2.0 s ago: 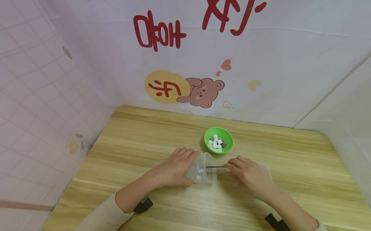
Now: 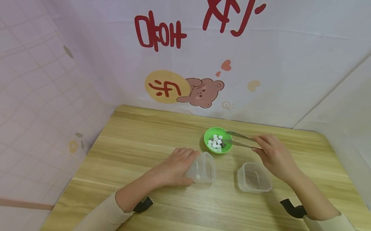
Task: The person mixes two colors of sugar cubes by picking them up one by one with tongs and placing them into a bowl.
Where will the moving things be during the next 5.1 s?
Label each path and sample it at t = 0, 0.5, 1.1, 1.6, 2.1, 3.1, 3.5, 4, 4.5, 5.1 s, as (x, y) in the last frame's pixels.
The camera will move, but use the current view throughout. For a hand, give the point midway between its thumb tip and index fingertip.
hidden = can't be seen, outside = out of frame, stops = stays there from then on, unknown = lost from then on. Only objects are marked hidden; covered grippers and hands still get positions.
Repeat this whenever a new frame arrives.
metal tongs: (247, 142) (244, 154) (229, 167) (221, 172) (218, 173) (240, 151) (240, 143) (241, 143) (244, 143) (260, 146)
white sugar cube: (198, 176) (198, 176) (198, 176) (198, 176) (199, 175) (218, 146) (219, 139) (219, 139) hidden hidden
right hand: (253, 144) (254, 157) (236, 169) (225, 173) (223, 175) (248, 154) (246, 146) (247, 147) (251, 147) (267, 151)

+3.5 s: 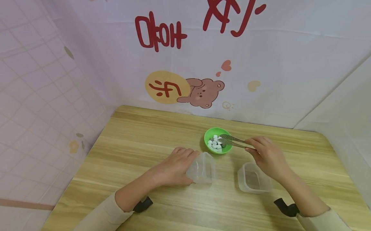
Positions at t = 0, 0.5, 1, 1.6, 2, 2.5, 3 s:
metal tongs: (241, 143) (241, 143) (244, 143) (261, 146) (267, 148) (267, 153) (267, 155)
clear plastic container: (201, 167) (201, 168) (201, 168) (199, 168) (196, 168) (194, 169) (193, 169)
left hand: (196, 168) (197, 169) (196, 169) (190, 169) (187, 169) (185, 171) (184, 172)
right hand: (246, 146) (247, 147) (251, 147) (267, 151) (274, 154) (275, 158) (275, 160)

